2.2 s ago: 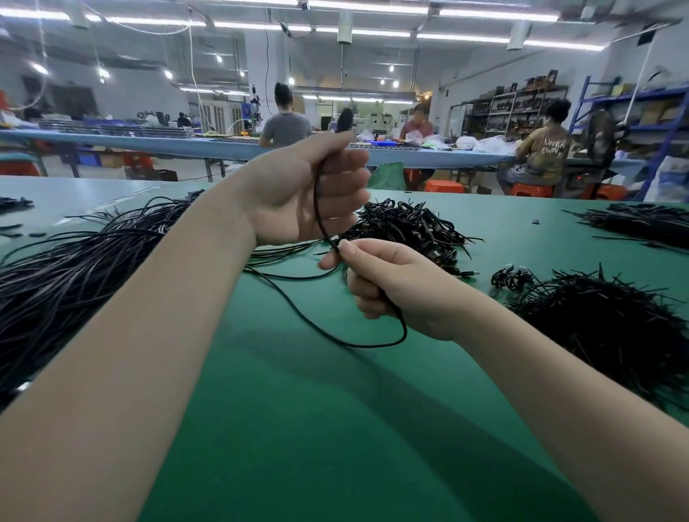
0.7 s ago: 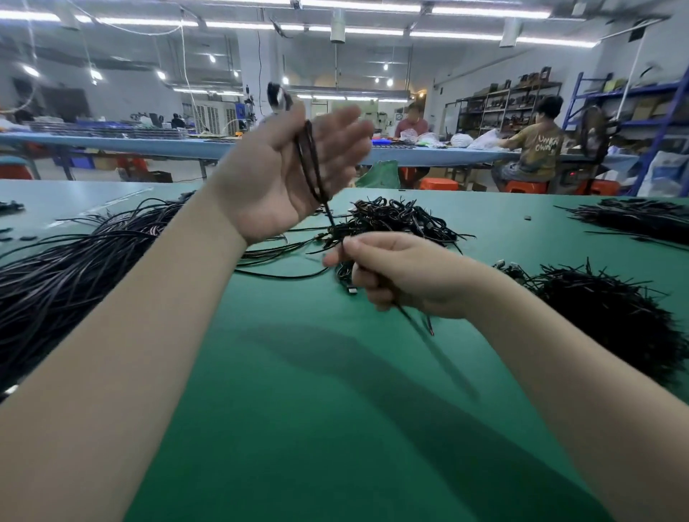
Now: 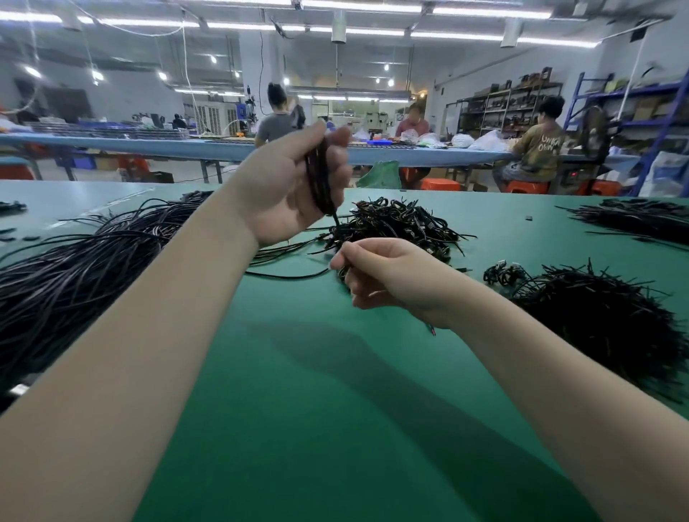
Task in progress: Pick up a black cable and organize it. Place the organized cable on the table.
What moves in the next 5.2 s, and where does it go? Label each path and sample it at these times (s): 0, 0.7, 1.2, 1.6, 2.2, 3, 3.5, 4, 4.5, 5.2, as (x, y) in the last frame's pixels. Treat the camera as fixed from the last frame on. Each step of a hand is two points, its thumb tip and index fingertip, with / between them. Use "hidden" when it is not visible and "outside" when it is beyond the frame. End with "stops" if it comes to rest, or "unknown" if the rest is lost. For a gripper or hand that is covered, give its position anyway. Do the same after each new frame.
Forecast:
black USB cable: (320, 178) (359, 243) (364, 242) (359, 236) (367, 253) (382, 286) (359, 266) (355, 267) (351, 266) (354, 271)
black twist tie: hidden hidden hidden hidden hidden hidden hidden hidden (586, 249) (360, 265)
left hand: (329, 126)/(354, 140) (372, 208)/(377, 233) (377, 212)/(391, 232) (371, 208)/(384, 227) (392, 242)/(388, 262) (366, 289)/(376, 281) (354, 276)/(344, 286) (354, 270)/(341, 295) (352, 268)/(353, 292) (359, 279)/(344, 290)
right hand: (340, 247)/(328, 271) (364, 241)/(358, 246) (343, 250)/(347, 264) (362, 231)/(362, 258) (379, 257)/(375, 281) (388, 284)/(386, 296) (411, 223)/(424, 229) (580, 264)/(594, 266) (577, 220)/(584, 225) (368, 258)/(365, 259)

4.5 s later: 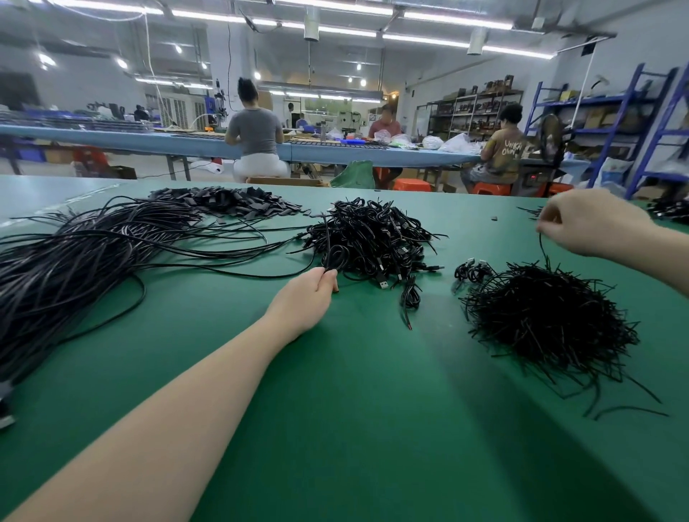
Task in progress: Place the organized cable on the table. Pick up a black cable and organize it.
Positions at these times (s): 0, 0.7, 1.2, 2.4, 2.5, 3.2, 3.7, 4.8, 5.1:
black USB cable: (329, 265) (333, 269) (344, 280) (341, 259) (342, 259) (346, 260) (357, 264) (346, 265) (347, 276)
black twist tie: (543, 248) (339, 264) (344, 277) (346, 269) (347, 270) (350, 274) (357, 272) (355, 264) (352, 265)
left hand: (331, 267)/(332, 290) (338, 277)/(323, 288) (346, 280)/(330, 284) (343, 262)/(344, 268) (344, 262)/(343, 270) (346, 265)/(344, 275) (355, 262)/(351, 284) (341, 262)/(349, 267) (353, 252)/(346, 271)
right hand: (535, 221)/(541, 226) (346, 257)/(344, 258) (338, 256)/(340, 256) (345, 269)/(343, 278) (345, 270)/(344, 281) (347, 274)/(345, 285) (357, 277)/(358, 286) (364, 265)/(365, 270) (360, 267)/(358, 269)

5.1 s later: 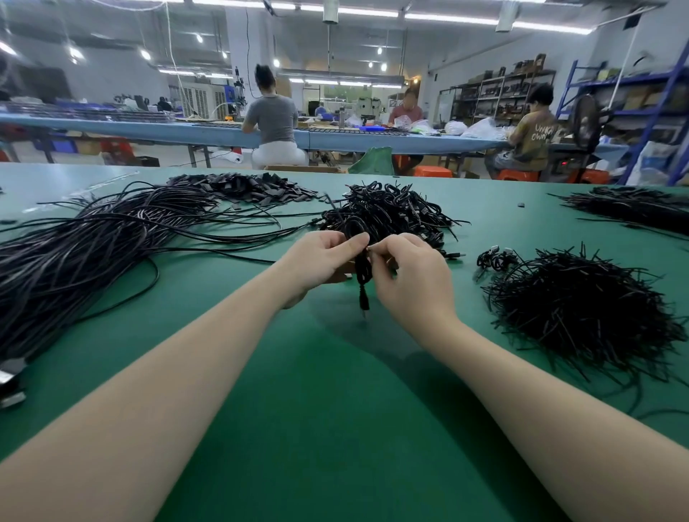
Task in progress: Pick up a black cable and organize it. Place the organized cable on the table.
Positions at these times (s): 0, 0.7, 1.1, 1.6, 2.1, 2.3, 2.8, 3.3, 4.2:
black USB cable: (362, 262) (372, 243) (365, 264) (364, 252) (363, 265) (341, 260) (364, 173) (359, 167) (359, 167)
left hand: (369, 236)/(361, 256) (371, 249)/(370, 250) (360, 249)/(374, 242) (364, 261)/(369, 247) (362, 249)/(356, 237) (348, 257)/(347, 265) (315, 260)/(329, 261) (320, 265)/(317, 258) (47, 273)/(0, 251)
right hand: (375, 251)/(374, 254) (383, 253)/(380, 255) (382, 256)/(378, 260) (380, 251)/(373, 248) (381, 251)/(377, 249) (370, 249)/(360, 266) (383, 180)/(385, 176) (331, 280)/(332, 262) (328, 295)/(323, 296)

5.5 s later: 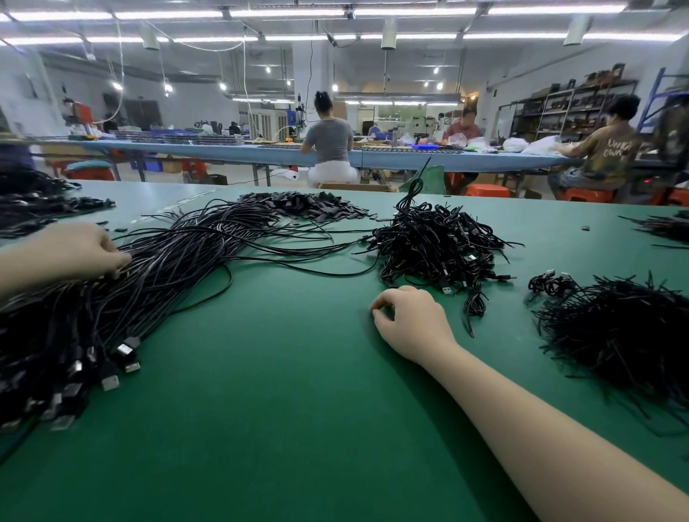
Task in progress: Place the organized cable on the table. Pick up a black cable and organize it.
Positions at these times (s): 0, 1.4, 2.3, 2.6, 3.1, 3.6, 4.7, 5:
black USB cable: hidden (367, 243) (343, 200) (355, 233) (352, 266) (351, 212) (354, 212) (362, 234)
left hand: (132, 253)/(115, 270) (355, 155)/(371, 170) (354, 126)/(353, 141) (380, 194)/(405, 228) (392, 244)/(393, 292) (366, 168)/(387, 190) (389, 189)/(368, 221) (380, 192)/(405, 222)
right hand: (378, 306)/(371, 308) (371, 236)/(357, 257) (356, 268)/(367, 304) (389, 203)/(372, 230) (407, 222)/(431, 255) (362, 255)/(353, 265) (380, 249)/(405, 277) (382, 217)/(371, 239)

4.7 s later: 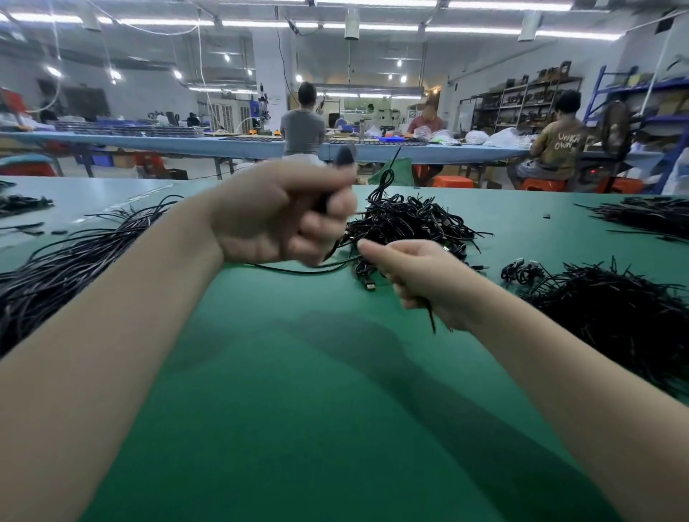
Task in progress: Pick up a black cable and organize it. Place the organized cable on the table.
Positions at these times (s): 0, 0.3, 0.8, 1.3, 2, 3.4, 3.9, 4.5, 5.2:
black USB cable: (326, 205) (335, 229) (320, 197) (347, 226) (355, 230) (380, 294) (351, 264) (337, 256) (348, 267)
left hand: (365, 178)/(344, 214) (353, 182)/(381, 215) (319, 146)/(352, 160) (353, 171)/(359, 202) (372, 184)/(386, 219) (354, 300)/(357, 299) (348, 270)/(336, 292) (337, 265)/(332, 287) (351, 279)/(339, 294)
right hand: (356, 245)/(383, 274) (357, 210)/(346, 234) (338, 244)/(333, 273) (359, 229)/(348, 245) (330, 237)/(333, 256) (372, 296)/(386, 309) (512, 252)/(523, 241) (544, 263)/(552, 261) (357, 274)/(357, 275)

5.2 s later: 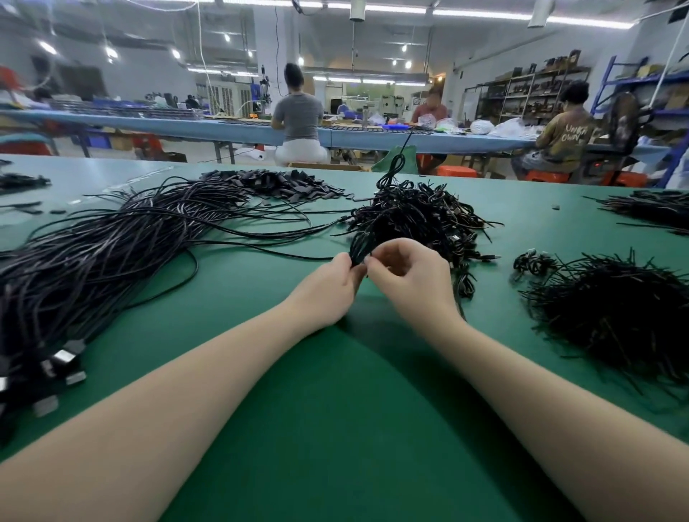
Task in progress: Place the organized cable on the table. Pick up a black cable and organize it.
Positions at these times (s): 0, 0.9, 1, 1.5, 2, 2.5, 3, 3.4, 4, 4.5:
black USB cable: (358, 253) (368, 273) (371, 273) (380, 269) (419, 276) (373, 248) (378, 242) (392, 240) (387, 258) (380, 261)
black twist tie: (366, 259) (367, 263) (369, 263) (374, 261) (409, 274) (376, 258) (380, 259) (404, 243) (395, 252) (389, 255)
left hand: (361, 266)/(349, 280) (369, 267)/(355, 273) (370, 268)/(356, 277) (381, 273)/(360, 270) (415, 281)/(391, 285) (373, 250)/(370, 262) (372, 243)/(374, 261) (387, 220)/(396, 269) (376, 259)/(396, 245) (386, 257)/(388, 253)
right hand: (369, 260)/(370, 260) (365, 257)/(368, 257) (365, 259)/(371, 256) (372, 250)/(379, 250) (407, 266)/(410, 278) (375, 259)/(374, 274) (386, 256)/(388, 266) (412, 248)/(417, 257) (402, 256)/(403, 260) (397, 258)/(390, 259)

